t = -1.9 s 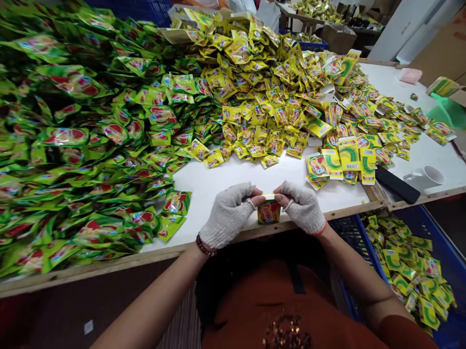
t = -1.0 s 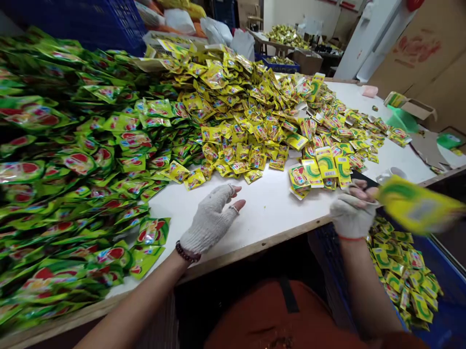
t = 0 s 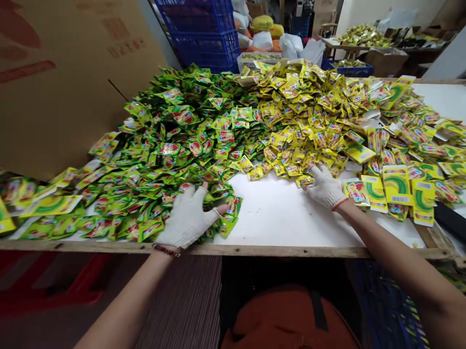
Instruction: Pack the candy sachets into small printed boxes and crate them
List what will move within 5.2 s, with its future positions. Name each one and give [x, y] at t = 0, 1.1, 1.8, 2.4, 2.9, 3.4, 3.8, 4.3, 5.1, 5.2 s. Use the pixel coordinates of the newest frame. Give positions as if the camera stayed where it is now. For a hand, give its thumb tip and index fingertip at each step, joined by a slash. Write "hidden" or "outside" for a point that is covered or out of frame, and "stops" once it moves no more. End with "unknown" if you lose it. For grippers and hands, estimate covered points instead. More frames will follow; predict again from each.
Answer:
small yellow-green printed box: [356, 192] [356, 192] [356, 192] [356, 192] [356, 192] [351, 186] [319, 218] [321, 224] stops
bunch of green and yellow candy sachets: hidden [295, 181] [304, 182] [298, 184] [390, 189] [389, 208] [345, 207] [343, 221] [334, 221] [329, 220]
left hand: [224, 204]/[205, 186] [287, 187]/[284, 193] [293, 180]/[288, 178] [301, 188]/[292, 182] [338, 189]/[330, 188] [348, 196]/[343, 184] [318, 225]/[321, 205] [319, 233]/[323, 213] [317, 230]/[323, 208] [316, 229]/[323, 207]
right hand: [304, 185]/[308, 165] [303, 182]/[301, 179] [312, 176]/[317, 177] [300, 185]/[302, 179] [380, 182]/[380, 180] [399, 203]/[383, 198] [352, 203]/[348, 203] [340, 216]/[342, 223] [334, 219]/[339, 227] [330, 222]/[333, 228]

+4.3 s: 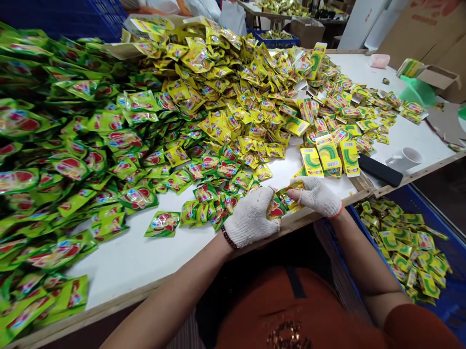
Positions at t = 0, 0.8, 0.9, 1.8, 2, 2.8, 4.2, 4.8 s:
small yellow-green printed box: [275, 207] [277, 206] [275, 206] [267, 221] stops
bunch of green and yellow candy sachets: [293, 196] [287, 198] [283, 199] hidden hidden hidden hidden hidden
bunch of green and yellow candy sachets: hidden hidden hidden hidden [252, 175] [244, 166] [254, 170] [351, 160]
left hand: [276, 215]/[276, 194] [274, 212]/[276, 189] [274, 212]/[275, 188] [264, 191]/[261, 192] [244, 178]/[240, 175] [235, 163]/[230, 165] [258, 167]/[243, 174] [310, 159]/[312, 159]
right hand: [288, 192]/[293, 198] [286, 197]/[292, 202] [284, 200]/[287, 205] [277, 176]/[277, 181] [265, 172]/[258, 171] [265, 171]/[261, 171] [252, 168]/[255, 165] [350, 154]/[343, 150]

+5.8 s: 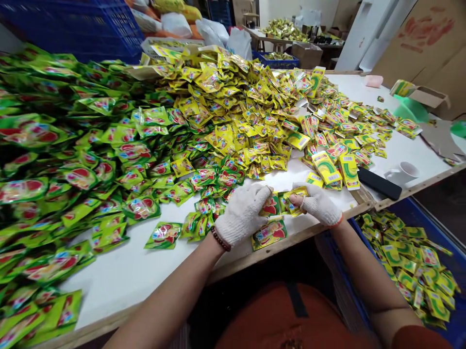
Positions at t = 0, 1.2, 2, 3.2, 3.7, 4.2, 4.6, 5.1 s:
small yellow-green printed box: [270, 205] [270, 207] [222, 252] stops
small yellow-green printed box: [314, 180] [314, 180] [314, 180] [314, 180] [314, 180] [320, 181] [301, 172] [264, 200]
bunch of green and yellow candy sachets: [293, 200] [281, 205] hidden hidden hidden hidden hidden hidden
bunch of green and yellow candy sachets: hidden hidden [254, 202] [256, 191] [261, 189] [349, 185] [309, 196] [290, 194]
left hand: [265, 211]/[270, 190] [266, 218]/[273, 194] [242, 209]/[240, 206] [251, 181]/[247, 189] [270, 188]/[261, 189] [318, 194]/[311, 179] [298, 189]/[289, 167] [270, 208]/[263, 188]
right hand: [287, 196]/[290, 195] [280, 219]/[271, 224] [258, 200]/[262, 194] [261, 191]/[268, 193] [262, 192]/[262, 185] [342, 182]/[345, 176] [313, 190]/[299, 187] [286, 193]/[288, 193]

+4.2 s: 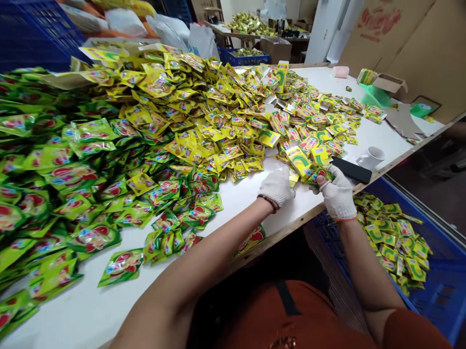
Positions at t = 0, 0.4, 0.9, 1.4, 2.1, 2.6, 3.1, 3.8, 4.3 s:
small yellow-green printed box: [292, 177] [256, 174] [236, 205] [243, 210] [243, 209] [199, 238] [83, 316] stops
bunch of green and yellow candy sachets: [320, 177] [280, 195] [261, 196] [254, 204] hidden hidden hidden hidden hidden
left hand: [295, 190]/[287, 176] [265, 191]/[257, 168] [245, 213]/[235, 193] [241, 219]/[238, 200] [241, 218]/[238, 197] [190, 245]/[185, 231] [183, 218]/[177, 226] [208, 190]/[205, 201] [213, 192]/[211, 195]
right hand: [312, 176]/[317, 169] [282, 188]/[270, 187] [254, 196]/[261, 194] [252, 204]/[252, 204] [251, 211]/[249, 211] [198, 256]/[192, 251] [254, 166]/[253, 158] [221, 194]/[230, 191] [229, 179]/[232, 182]

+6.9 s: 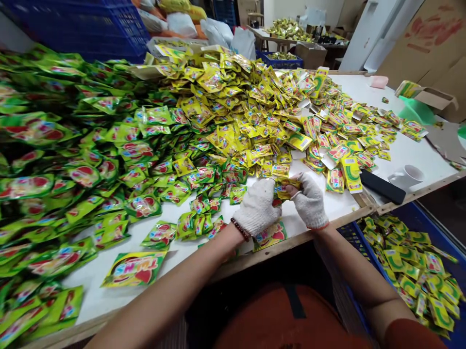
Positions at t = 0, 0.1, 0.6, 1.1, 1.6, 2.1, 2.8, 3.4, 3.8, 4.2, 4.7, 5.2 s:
small yellow-green printed box: [275, 199] [267, 198] [257, 201] [260, 203] [259, 204] [258, 201] [263, 208] [266, 199] [273, 187] [254, 200] [256, 202] [260, 201]
bunch of green and yellow candy sachets: [286, 188] [287, 186] [275, 197] [272, 195] [276, 201] [289, 197] [290, 197] [290, 197] [288, 189] [282, 195] [270, 193] [272, 193]
left hand: [278, 202]/[275, 185] [271, 203]/[268, 184] [260, 210]/[258, 186] [259, 211]/[261, 192] [260, 210]/[261, 191] [257, 209]/[259, 188] [260, 215]/[266, 198] [285, 196]/[277, 195] [286, 202]/[285, 193] [249, 208]/[251, 190] [254, 209]/[255, 195] [259, 209]/[256, 193]
right hand: [289, 184]/[290, 179] [287, 183]/[289, 178] [272, 196]/[271, 196] [273, 192]/[273, 194] [271, 199]/[271, 200] [285, 194]/[281, 185] [277, 196]/[270, 200] [291, 197]/[292, 192] [281, 193]/[283, 188] [277, 189]/[276, 187] [269, 189]/[270, 192] [270, 193]/[266, 194]

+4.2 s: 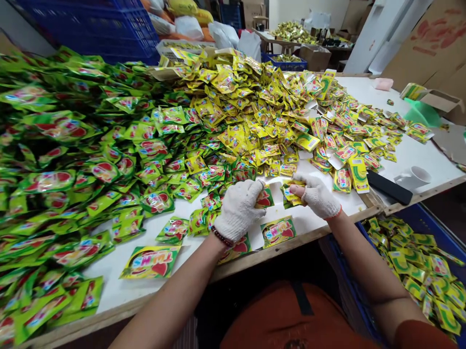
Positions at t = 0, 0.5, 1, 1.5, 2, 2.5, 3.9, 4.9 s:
small yellow-green printed box: [264, 198] [266, 200] [270, 199] [272, 201] [273, 203] [272, 201] [273, 217] [278, 226]
bunch of green and yellow candy sachets: [293, 193] [280, 191] [282, 191] [284, 195] [287, 198] hidden hidden hidden
left hand: [259, 205]/[261, 188] [264, 206]/[265, 193] [268, 206]/[266, 191] [266, 210]/[268, 191] [267, 212]/[271, 194] [269, 209]/[269, 190] [277, 221]/[267, 202] [269, 212]/[263, 210]
right hand: [288, 187]/[286, 185] [279, 187]/[280, 190] [280, 191]/[276, 192] [281, 194]/[280, 197] [285, 199]/[287, 198] [280, 208]/[271, 200] [294, 200]/[292, 194] [290, 174]/[288, 175]

